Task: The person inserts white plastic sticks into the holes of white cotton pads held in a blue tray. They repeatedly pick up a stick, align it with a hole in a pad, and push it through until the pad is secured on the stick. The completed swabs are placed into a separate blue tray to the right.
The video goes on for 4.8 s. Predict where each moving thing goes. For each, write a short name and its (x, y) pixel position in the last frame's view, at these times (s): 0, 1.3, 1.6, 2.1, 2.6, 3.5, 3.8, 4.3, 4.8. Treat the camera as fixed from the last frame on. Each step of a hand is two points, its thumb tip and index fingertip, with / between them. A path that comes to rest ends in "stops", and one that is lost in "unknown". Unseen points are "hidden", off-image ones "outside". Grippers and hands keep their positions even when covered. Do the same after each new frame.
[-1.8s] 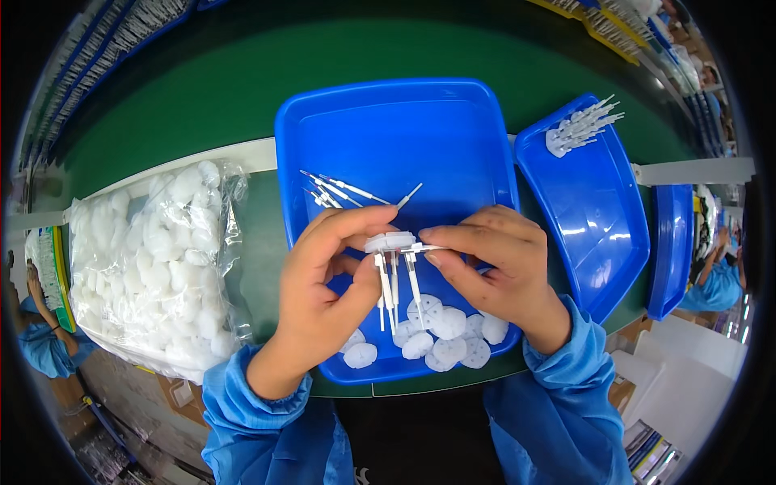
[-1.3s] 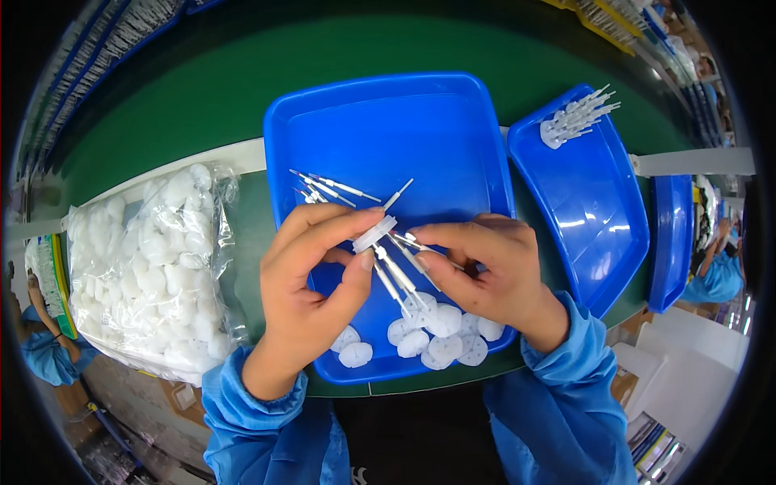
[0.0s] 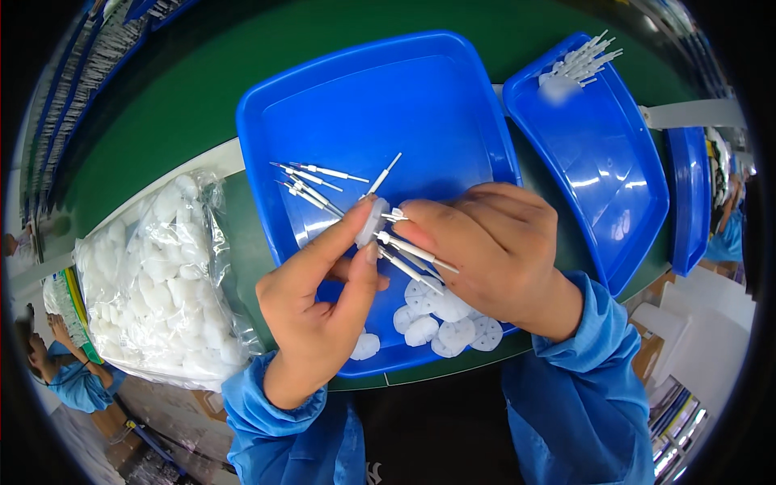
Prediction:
white perforated plastic disc: (371, 222) (383, 250) (391, 251) (411, 235) (415, 248) (409, 265) (418, 263) (540, 110) (535, 62)
left hand: (367, 251)/(364, 207) (403, 265)/(400, 219) (406, 273)/(404, 225) (379, 250)/(398, 188) (391, 271)/(404, 250) (402, 272)/(399, 256) (401, 264)/(399, 251) (392, 259)/(390, 244) (393, 257)/(396, 239)
right hand: (408, 233)/(420, 214) (422, 249)/(418, 219) (422, 255)/(424, 224) (460, 249)/(450, 235) (453, 261)/(449, 242) (450, 257)/(444, 244) (441, 252)/(444, 246) (554, 131)/(561, 124) (552, 185)/(548, 149)

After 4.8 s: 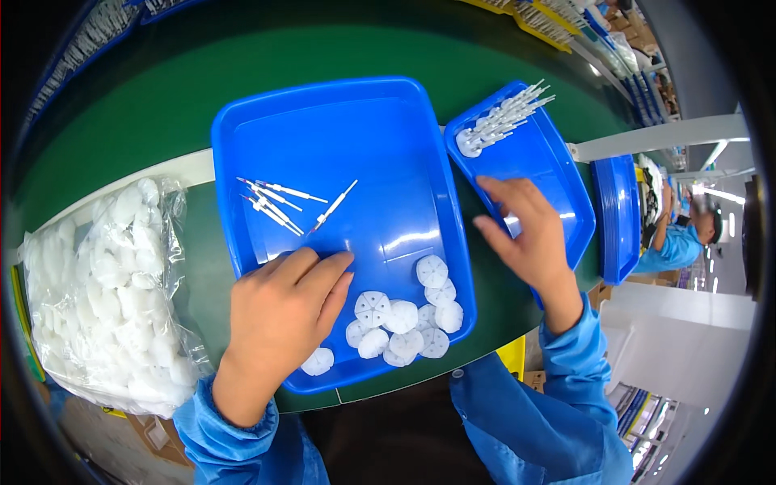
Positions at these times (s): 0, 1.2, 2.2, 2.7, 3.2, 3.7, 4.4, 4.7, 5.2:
white perforated plastic disc: hidden hidden (315, 195) (321, 202) (328, 203) (335, 215) (344, 218) (210, 198) (291, 193)
white metal-tipped stick: (293, 192) (373, 190) (357, 206) (361, 206) (349, 191) (328, 197) (292, 208) (275, 214) (325, 234)
white metal-tipped stick: (333, 206) (333, 206) (333, 206) (333, 206) (333, 206) (333, 206) (333, 206) (333, 206) (349, 141)
left hand: (342, 276)/(346, 259) (299, 267)/(300, 241) (320, 214)/(321, 167) (323, 216)/(327, 175) (341, 230)/(329, 179) (341, 238)/(332, 182) (337, 240)/(341, 183) (219, 230)/(197, 139) (298, 205)/(280, 156)
right hand: (484, 213)/(482, 181) (374, 194)/(363, 179) (364, 224)/(363, 203) (357, 217)/(361, 202) (352, 204)/(360, 192) (360, 231)/(357, 176) (360, 236)/(353, 192) (353, 217)/(346, 191) (346, 155)/(339, 134)

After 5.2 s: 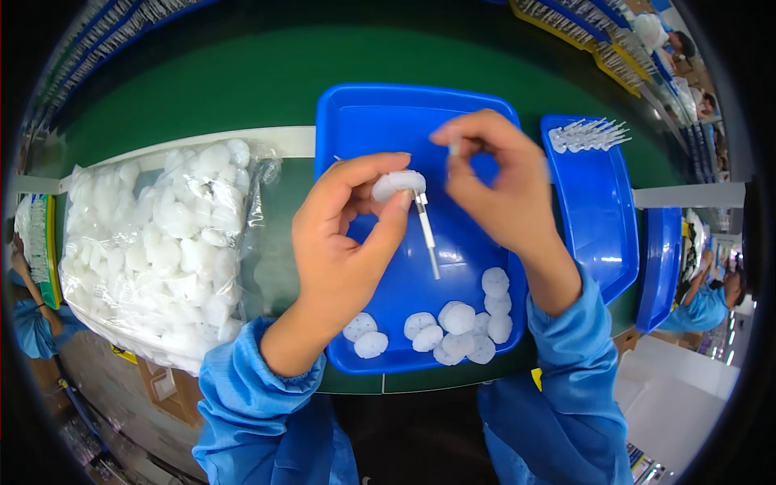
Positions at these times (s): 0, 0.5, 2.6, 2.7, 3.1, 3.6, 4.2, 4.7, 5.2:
white perforated plastic disc: (399, 186) (408, 205) (414, 207) (421, 208) (433, 220) (442, 233) (451, 248) (366, 194) (389, 196)
white metal-tipped stick: (427, 230) (440, 249) hidden hidden hidden hidden hidden hidden hidden
white metal-tipped stick: (453, 150) (447, 207) (463, 209) (467, 209) hidden hidden hidden hidden hidden
left hand: (402, 198)/(396, 150) (407, 218)/(417, 177) (412, 238)/(414, 192) (418, 236)/(417, 189) (422, 244)/(435, 198) (431, 257)/(447, 214) (436, 264)/(460, 221) (333, 187)/(359, 172) (393, 207)/(392, 157)
right hand: (449, 162)/(449, 142) (456, 223)/(460, 206) (440, 217)/(444, 210) (442, 216)/(445, 207) (447, 238)/(454, 197) (449, 247)/(454, 210) (463, 236)/(462, 221) (406, 208)/(408, 198) (441, 209)/(442, 187)

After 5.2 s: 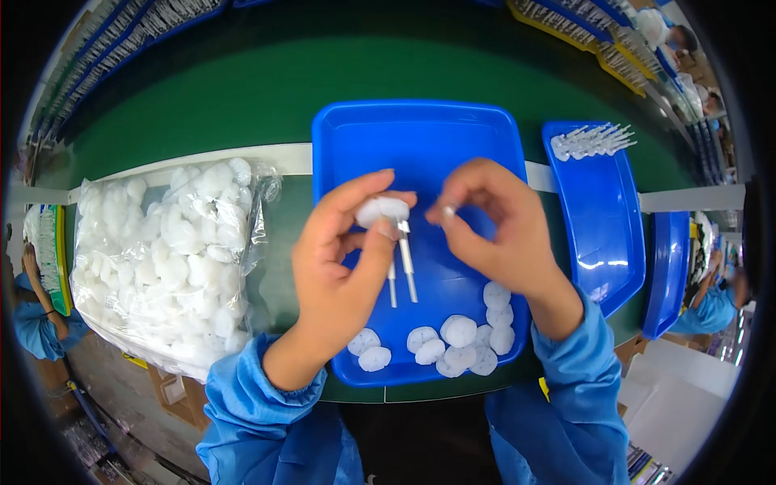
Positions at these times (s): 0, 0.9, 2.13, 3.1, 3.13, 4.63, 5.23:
white perforated plastic disc: (382, 212) (412, 230) (430, 245) (359, 206) (361, 200) (413, 232) (417, 238)
white metal-tipped stick: (449, 213) (435, 239) hidden hidden hidden hidden hidden
left hand: (387, 223)/(384, 174) (394, 240)/(418, 206) (420, 267)/(438, 221) (329, 208)/(343, 166) (337, 206)/(349, 164) (405, 250)/(418, 214) (423, 263)/(427, 213)
right hand: (436, 222)/(436, 201) (431, 253)/(436, 237) (449, 251)/(447, 220) (400, 207)/(399, 189) (406, 205)/(405, 188) (435, 237)/(445, 231) (442, 246)/(448, 215)

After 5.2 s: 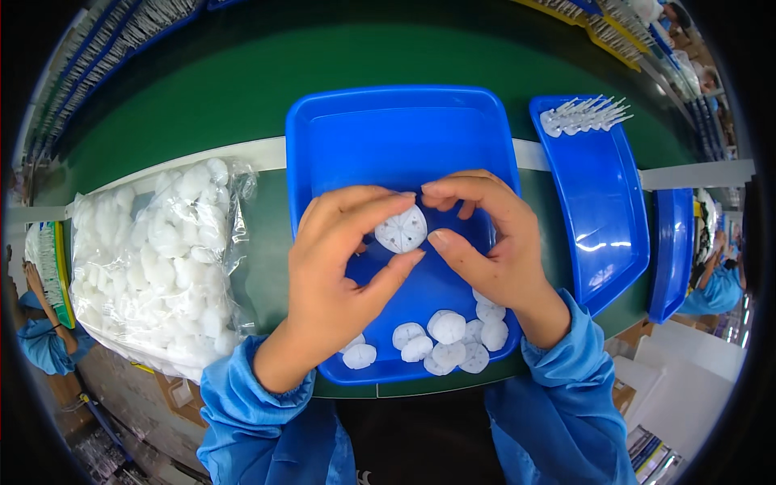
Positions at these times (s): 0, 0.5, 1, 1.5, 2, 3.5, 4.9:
white perforated plastic disc: (400, 228) (415, 241) (417, 239) (271, 183) (368, 195) (379, 203) (395, 219)
white metal-tipped stick: hidden hidden hidden hidden (436, 204) (415, 222) (422, 215)
left hand: (409, 254)/(409, 200) (410, 259)/(423, 214) (410, 258)/(428, 216) (235, 213)/(268, 155) (355, 231)/(376, 162) (363, 221)/(373, 189) (395, 245)/(390, 203)
right hand: (428, 235)/(431, 201) (423, 246)/(426, 214) (428, 240)/(432, 213) (375, 236)/(376, 217) (439, 214)/(432, 193) (426, 237)/(419, 216) (422, 238)/(431, 219)

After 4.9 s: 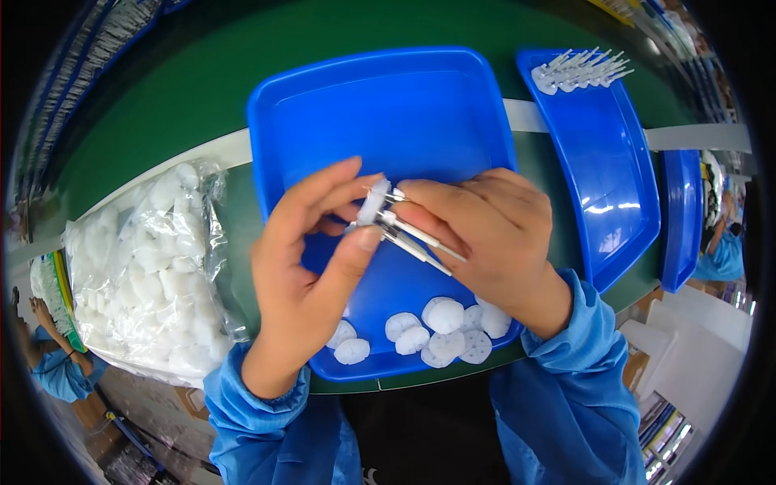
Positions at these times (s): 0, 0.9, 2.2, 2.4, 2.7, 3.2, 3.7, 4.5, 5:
white perforated plastic disc: (373, 202) (377, 231) (409, 242) (412, 241) (418, 244) (635, 105) (671, 202) stops
bunch of white plastic discs: (449, 330) (449, 330) (449, 330) (449, 330) (449, 330) (449, 330) (449, 330) (449, 330) (430, 315)
left hand: (376, 232)/(364, 185) (388, 244)/(398, 194) (378, 250)/(396, 225) (385, 252)/(395, 236) (392, 247)/(392, 238) (372, 275)/(375, 274) (367, 276)/(368, 272) (392, 369)/(391, 314) (423, 339)/(403, 297)
right hand: (406, 220)/(413, 198) (418, 236)/(410, 199) (445, 244)/(441, 231) (442, 245)/(440, 231) (430, 242)/(431, 230) (619, 110)/(624, 118) (603, 133)/(608, 127) (442, 353)/(450, 295) (418, 316)/(433, 288)

